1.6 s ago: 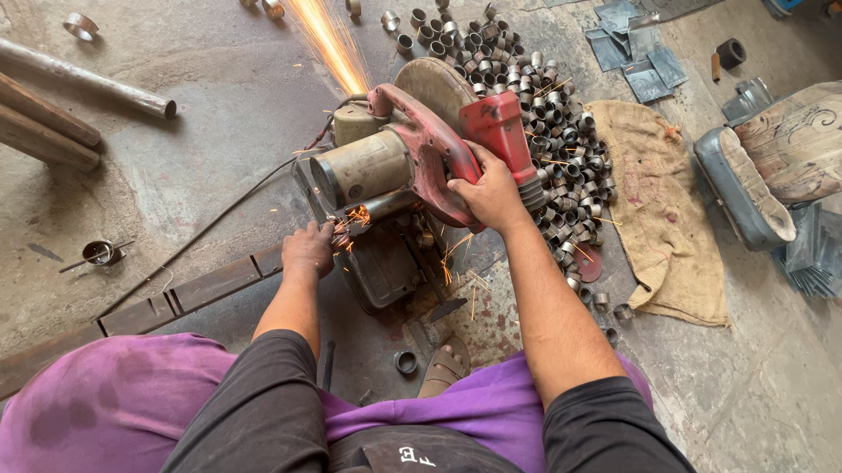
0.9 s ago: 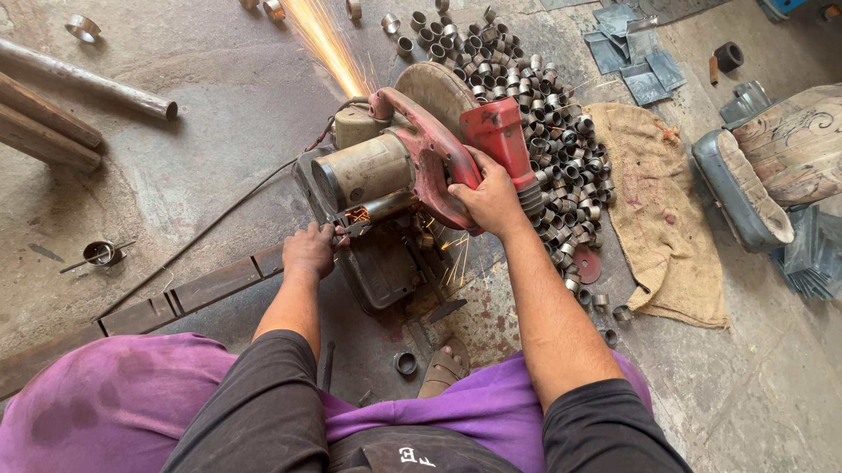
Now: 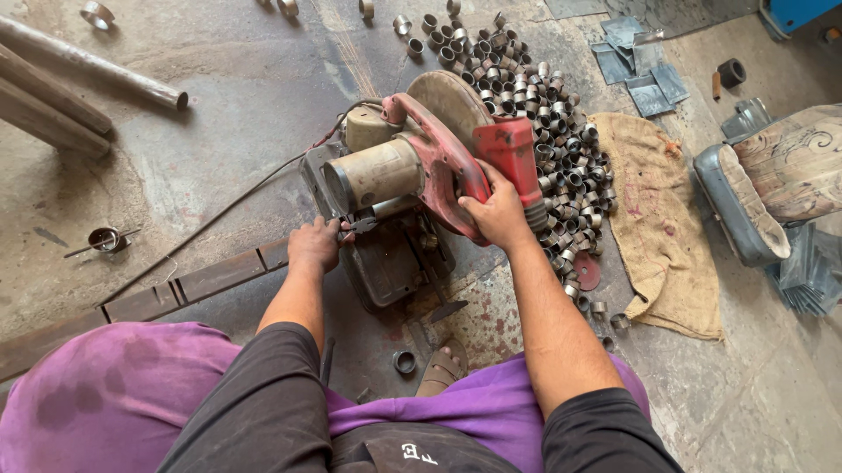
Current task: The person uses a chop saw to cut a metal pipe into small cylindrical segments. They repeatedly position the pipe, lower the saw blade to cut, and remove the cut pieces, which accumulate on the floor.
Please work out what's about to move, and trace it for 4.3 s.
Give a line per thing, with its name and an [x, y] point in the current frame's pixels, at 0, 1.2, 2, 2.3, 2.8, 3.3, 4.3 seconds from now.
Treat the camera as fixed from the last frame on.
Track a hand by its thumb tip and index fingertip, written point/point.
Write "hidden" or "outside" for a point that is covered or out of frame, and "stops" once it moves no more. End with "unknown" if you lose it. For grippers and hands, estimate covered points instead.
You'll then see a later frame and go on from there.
red chop saw: [432, 160] [411, 101] [412, 106] stops
short metal pipe: [395, 205] [380, 172] [391, 217] [427, 240] [403, 222] [443, 254] [389, 189]
red-handled pliers: [355, 227] [342, 210] [342, 226] [384, 241] [353, 229] [403, 257] [348, 212]
cut metal ring: [429, 242] [429, 242] [429, 242] [427, 237] [433, 235] [460, 240] hidden
left hand: [347, 239]/[334, 228] [342, 214]/[324, 205] [332, 234]/[322, 222] [367, 254]/[368, 241] [333, 238]/[340, 224] [390, 262]/[384, 248] [330, 227]/[335, 214]
right hand: [462, 200]/[470, 162] [427, 59]/[435, 57] [430, 66]/[440, 68] [428, 64]/[437, 65] [433, 72]/[442, 76] [432, 77]/[433, 60] [429, 83]/[431, 55]

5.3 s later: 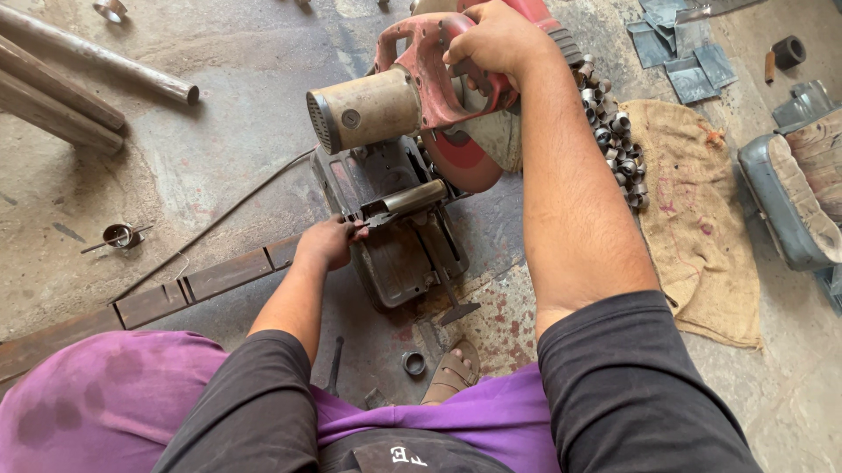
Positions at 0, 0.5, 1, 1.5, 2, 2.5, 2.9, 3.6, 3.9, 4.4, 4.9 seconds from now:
red chop saw: [432, 97] [425, 98] [430, 106] [433, 120] [435, 126] [434, 127] [435, 127] [436, 131] [436, 132] [437, 135] [438, 140]
left hand: [355, 239]/[359, 226] [362, 237]/[357, 222] [375, 235]/[358, 226] [376, 235]/[361, 229] [377, 236]/[361, 228] [374, 238]/[359, 229] [376, 239]/[359, 229] stops
right hand: [452, 62]/[454, 36] [449, 61]/[449, 37] [453, 88]/[454, 59] [462, 116]/[463, 90] [463, 125]/[462, 94] [461, 124]/[461, 91] [462, 126]/[462, 94] [463, 130]/[465, 100] [464, 134]/[466, 102] [466, 138]/[467, 106] [466, 145]/[469, 112]

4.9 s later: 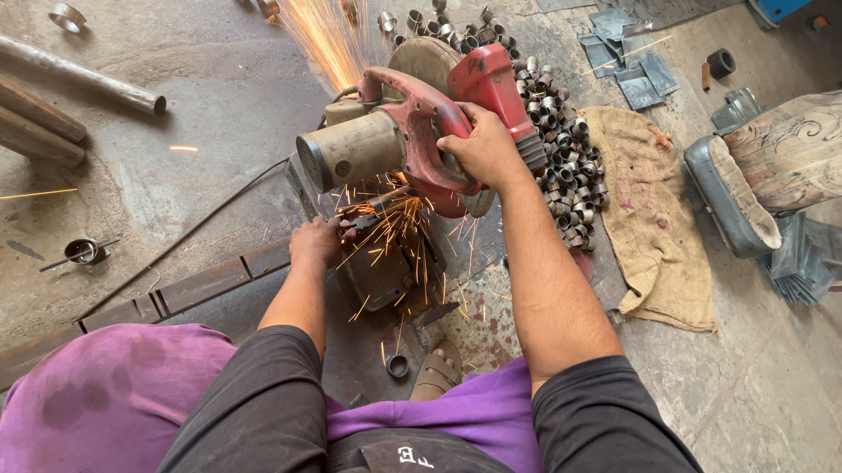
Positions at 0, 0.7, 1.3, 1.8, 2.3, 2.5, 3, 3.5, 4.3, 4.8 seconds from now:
red chop saw: [413, 137] [413, 141] [415, 146] [417, 151] [419, 155] stops
left hand: [352, 235]/[334, 227] [353, 237]/[339, 228] [351, 237]/[338, 228] [335, 243]/[335, 231] [345, 240]/[337, 231] [336, 244]/[337, 230] [350, 242]/[338, 231] [356, 239]/[340, 229] stops
right hand: [442, 143]/[444, 109] [442, 156]/[445, 123] [444, 165]/[448, 131] [446, 171]/[451, 138] [447, 179]/[453, 144] [447, 181]/[453, 146] [449, 185]/[455, 150] stops

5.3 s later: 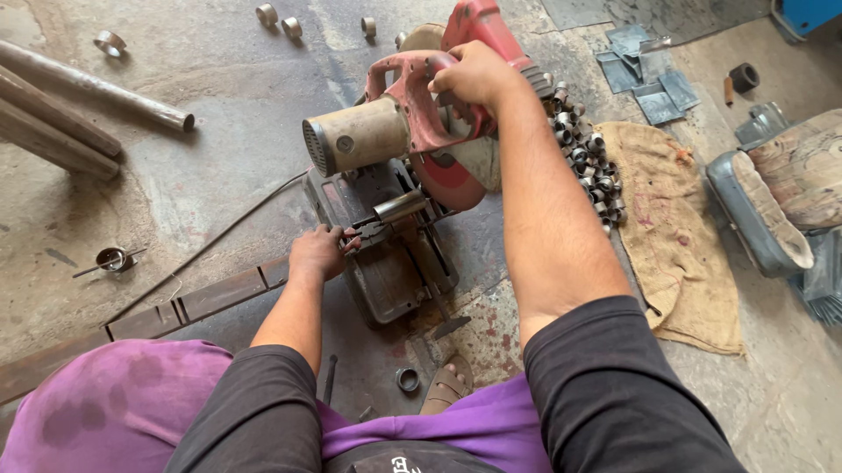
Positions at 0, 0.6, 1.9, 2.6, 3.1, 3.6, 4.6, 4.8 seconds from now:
red chop saw: [418, 121] [405, 116] [408, 135] [408, 136] [410, 137] [411, 139] [412, 148] [413, 151]
left hand: [359, 241]/[341, 232] [364, 237]/[352, 228] [369, 236]/[361, 234] [369, 238]/[364, 232] [369, 238]/[362, 236] stops
right hand: [436, 90]/[439, 80] [424, 87]/[423, 74] [438, 135]/[438, 125] [440, 138]/[440, 125] [439, 140]/[440, 125] [440, 144]/[441, 125] [443, 159]/[444, 136] [444, 164]/[445, 141]

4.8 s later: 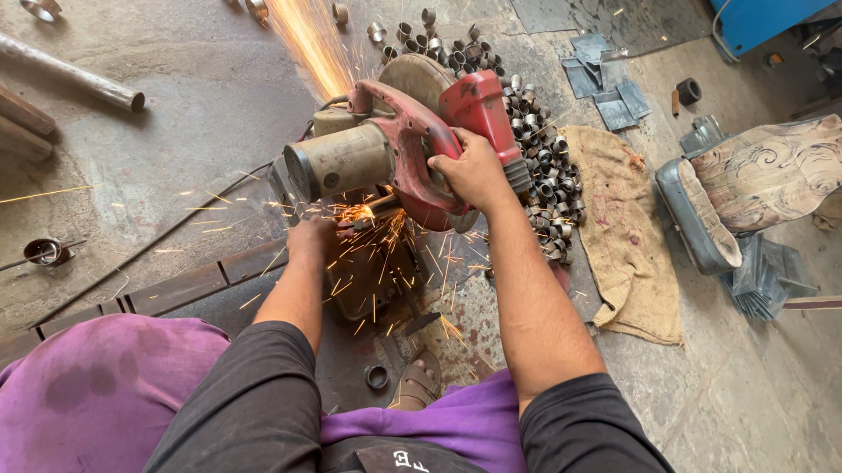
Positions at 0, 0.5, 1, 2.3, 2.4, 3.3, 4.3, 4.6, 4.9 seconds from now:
red chop saw: [400, 147] [402, 154] [403, 161] [405, 170] [405, 170] [398, 175] [356, 127] [362, 128] [364, 130]
short metal pipe: [384, 206] [383, 208] [382, 209] [381, 213] [381, 213] hidden [355, 202] [354, 204] [358, 210]
red-handled pliers: [354, 227] [352, 229] [349, 230] [350, 232] [349, 232] [345, 229] [323, 219] stops
left hand: [350, 235]/[333, 232] [326, 238]/[332, 231] [328, 244]/[331, 233] [333, 250]/[333, 236] [333, 245]/[337, 232] [342, 238]/[330, 232] [318, 227]/[307, 218] [316, 231]/[301, 224] [314, 236]/[300, 227]
right hand: [432, 163]/[434, 139] [433, 172]/[435, 149] [433, 182]/[436, 159] [436, 200]/[441, 175] [435, 200]/[441, 175] [424, 209]/[435, 179] [358, 92]/[371, 80] [365, 94]/[375, 87] [368, 100]/[379, 93]

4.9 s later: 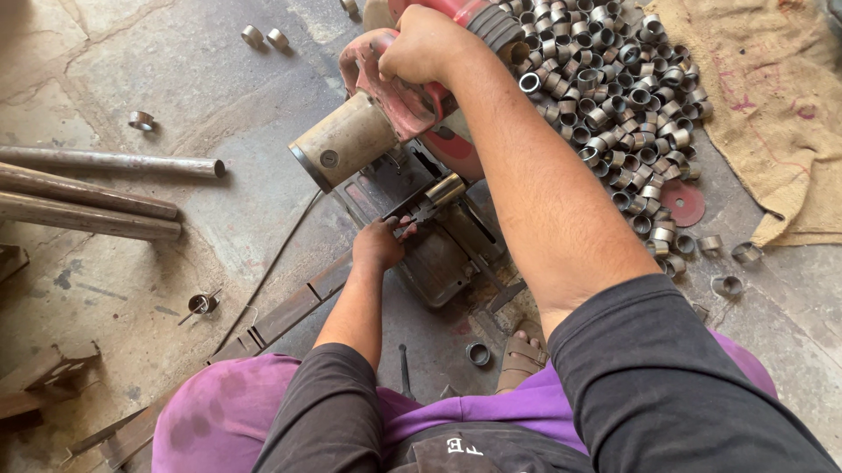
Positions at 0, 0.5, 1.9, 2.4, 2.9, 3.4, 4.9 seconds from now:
red chop saw: [404, 109] [399, 113] [406, 136] [407, 136] [411, 136] [412, 137] [417, 146]
short metal pipe: [446, 189] [443, 188] [439, 194] [438, 193] [439, 193] [440, 195] [433, 201]
right hand: [392, 77]/[404, 62] [390, 82]/[399, 62] [418, 122]/[419, 105] [418, 124]/[421, 105] [420, 127]/[426, 106] [423, 132]/[430, 111] [430, 154]/[436, 126]

